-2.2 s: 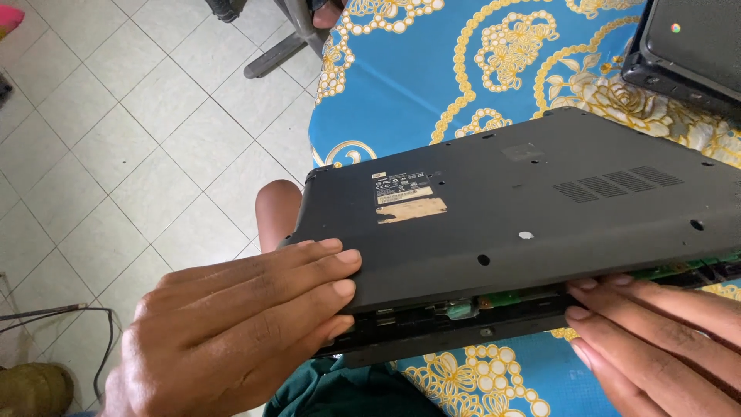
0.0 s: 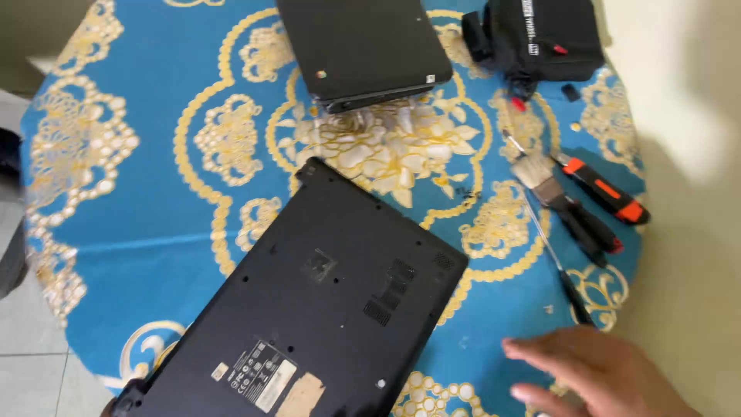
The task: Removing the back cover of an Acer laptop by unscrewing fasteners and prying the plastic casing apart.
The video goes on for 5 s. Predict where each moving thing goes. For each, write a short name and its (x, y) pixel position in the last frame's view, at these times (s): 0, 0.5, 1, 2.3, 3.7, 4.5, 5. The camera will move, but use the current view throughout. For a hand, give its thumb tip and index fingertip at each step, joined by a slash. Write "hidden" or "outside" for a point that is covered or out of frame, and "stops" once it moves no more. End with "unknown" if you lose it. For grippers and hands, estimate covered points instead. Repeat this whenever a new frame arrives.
black Acer laptop: (310, 313) (310, 313) (296, 346) (299, 333) (309, 330) (307, 376) (307, 376)
long screwdriver with black handle and blue cap: (563, 273) (606, 281) (501, 317) (449, 286) (379, 371) (246, 345) (264, 340)
right hand: (525, 386)/(511, 347) (631, 326)/(645, 315) (583, 323)/(565, 288) (516, 274)/(509, 256) (464, 408)/(424, 383) (233, 354)/(217, 354) unknown

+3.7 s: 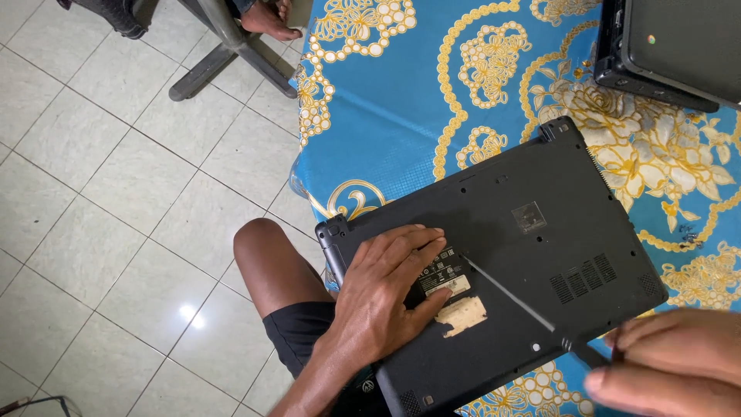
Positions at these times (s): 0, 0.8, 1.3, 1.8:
black Acer laptop: (492, 264) (524, 302) stops
long screwdriver with black handle and blue cap: (556, 332) (571, 243) (585, 247) (580, 260)
left hand: (450, 288)/(441, 239) (559, 282)/(576, 201) (579, 278)/(585, 232) (584, 287)/(594, 245)
right hand: (626, 408)/(597, 366) (590, 244)/(547, 237) unknown

